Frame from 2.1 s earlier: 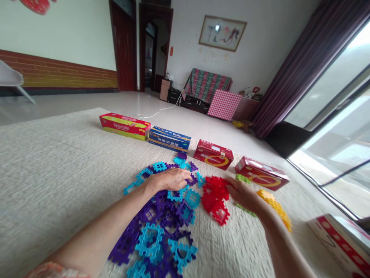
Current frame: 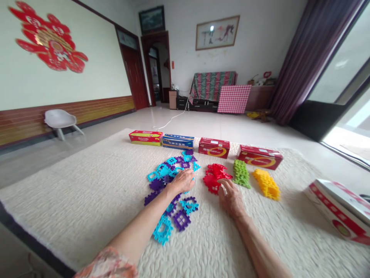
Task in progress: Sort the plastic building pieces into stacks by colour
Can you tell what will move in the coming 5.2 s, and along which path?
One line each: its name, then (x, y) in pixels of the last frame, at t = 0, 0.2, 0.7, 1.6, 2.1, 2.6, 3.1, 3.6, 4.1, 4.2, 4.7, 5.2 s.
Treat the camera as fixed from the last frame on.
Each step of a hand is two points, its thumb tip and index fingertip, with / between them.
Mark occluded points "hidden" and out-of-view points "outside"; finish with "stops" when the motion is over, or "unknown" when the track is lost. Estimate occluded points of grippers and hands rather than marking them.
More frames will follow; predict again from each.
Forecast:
left hand: (193, 182)/(194, 180) (196, 188)/(198, 183) (210, 165)/(213, 160) (211, 167)/(216, 165) (208, 169)/(213, 163) (208, 167)/(213, 165) (211, 167)/(215, 167) (213, 166)/(216, 167) (213, 167)/(217, 168) (214, 167)/(217, 169) (216, 170)/(220, 171) (216, 176)/(218, 175)
right hand: (221, 187)/(216, 182) (221, 187)/(217, 183) (225, 186)/(220, 180) (217, 164)/(212, 161) (215, 165)/(212, 167) (214, 171)/(211, 173) (232, 166)/(228, 164) (246, 189)/(238, 179) (245, 188)/(238, 180) (244, 186)/(239, 178) (226, 188)/(221, 176) (222, 190)/(216, 183)

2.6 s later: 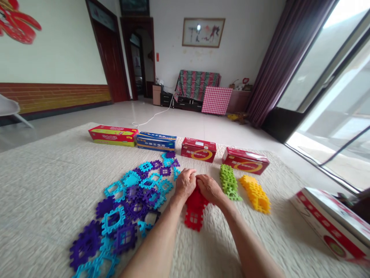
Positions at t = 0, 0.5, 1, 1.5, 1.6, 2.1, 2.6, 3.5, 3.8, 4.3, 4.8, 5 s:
purple plastic building piece: (170, 154) (170, 154) (170, 154) (170, 154) (170, 154) (170, 154) (170, 154) hidden hidden hidden (164, 170) (163, 170)
left hand: (192, 175)/(197, 172) (195, 174)/(199, 173) (197, 173)/(201, 174) (198, 174)/(202, 175) (198, 175)/(202, 176) (201, 178)/(205, 179) (201, 186)/(203, 185) (172, 168)/(172, 165) (174, 162)/(173, 161) (171, 157)/(173, 159) (178, 169)/(184, 166) (177, 167)/(182, 164)
right hand: (199, 180)/(195, 182) (221, 175)/(216, 172) (235, 202)/(226, 189) (233, 200)/(225, 190) (232, 198)/(227, 188) (213, 204)/(208, 188) (208, 209)/(202, 199) (201, 211)/(196, 193) stops

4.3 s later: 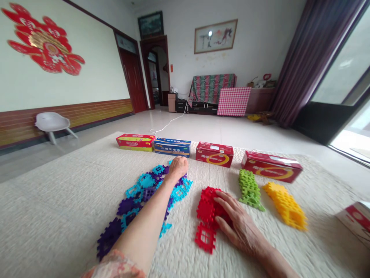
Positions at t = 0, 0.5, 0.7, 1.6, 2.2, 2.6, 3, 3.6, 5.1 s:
left hand: (186, 161)/(188, 163) (193, 174)/(199, 171) (192, 171)/(197, 168) (215, 185)/(221, 183) (201, 170)/(204, 166) stops
right hand: (218, 218)/(213, 200) (218, 218)/(212, 200) (219, 218)/(213, 201) (222, 219)/(216, 200) (221, 210)/(211, 195) (220, 185)/(216, 176) (221, 184)/(219, 177) (224, 183)/(219, 179) (230, 200)/(227, 198)

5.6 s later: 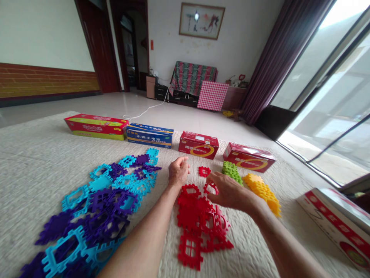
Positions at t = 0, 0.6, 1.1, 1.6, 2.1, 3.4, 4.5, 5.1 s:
red cut-out building piece: (211, 188) (204, 170) (204, 170) (205, 169) (205, 169) hidden hidden hidden
red square frame piece: (191, 191) (191, 191) (191, 191) (192, 190) (196, 185) (203, 171) hidden hidden
red plastic building piece: hidden hidden hidden hidden hidden (187, 202) (206, 167) (206, 169)
left hand: (185, 163)/(188, 159) (185, 163)/(188, 158) (183, 162)/(185, 157) (179, 160)/(181, 155) stops
right hand: (212, 192)/(209, 187) (207, 176)/(201, 170) (207, 176)/(201, 169) (200, 196)/(187, 188) (200, 191)/(193, 184) (204, 180)/(198, 175) (209, 173)/(203, 160) (211, 205)/(203, 198)

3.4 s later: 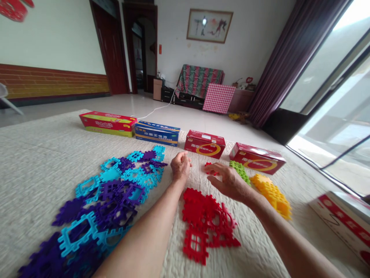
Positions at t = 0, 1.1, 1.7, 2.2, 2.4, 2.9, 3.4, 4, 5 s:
red plastic building piece: (194, 198) (212, 166) (213, 166) (213, 166) (213, 166) (213, 166) hidden hidden hidden
solid red square piece: hidden (193, 212) (193, 212) (193, 212) (193, 212) (189, 212) (213, 165) stops
left hand: (186, 157)/(188, 152) (187, 158)/(189, 153) (188, 158)/(189, 153) (188, 158)/(190, 153) (188, 158)/(190, 153) (186, 157)/(186, 151) (187, 158)/(187, 152) (187, 158)/(188, 153) (189, 199)/(196, 201)
right hand: (210, 177)/(205, 172) (216, 171)/(210, 159) (218, 201)/(209, 194) (213, 211)/(204, 201) (209, 205)/(200, 198) (192, 223)/(189, 211) (217, 168)/(213, 157) (231, 195)/(222, 190) (228, 211)/(221, 212)

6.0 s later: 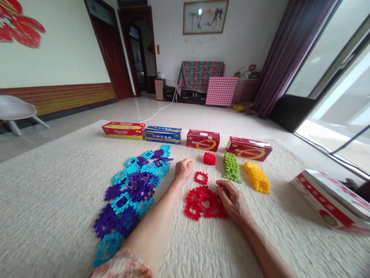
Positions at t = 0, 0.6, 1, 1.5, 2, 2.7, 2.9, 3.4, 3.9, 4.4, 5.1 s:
red square frame piece: (201, 178) (202, 177) (207, 170) (209, 159) (210, 158) (210, 158) (210, 158) (210, 158) (210, 158) hidden hidden
red plastic building piece: hidden hidden hidden hidden hidden (203, 194) (204, 194) (208, 173) (207, 185) (209, 158) (209, 157)
right hand: (219, 187)/(216, 186) (203, 182)/(201, 177) (208, 174)/(205, 163) (212, 167)/(208, 155) (213, 170)/(206, 162) (211, 189)/(207, 185) (209, 188)/(205, 188) (216, 175)/(215, 174) (214, 190)/(208, 183) (212, 170)/(209, 161) (213, 169)/(210, 161)

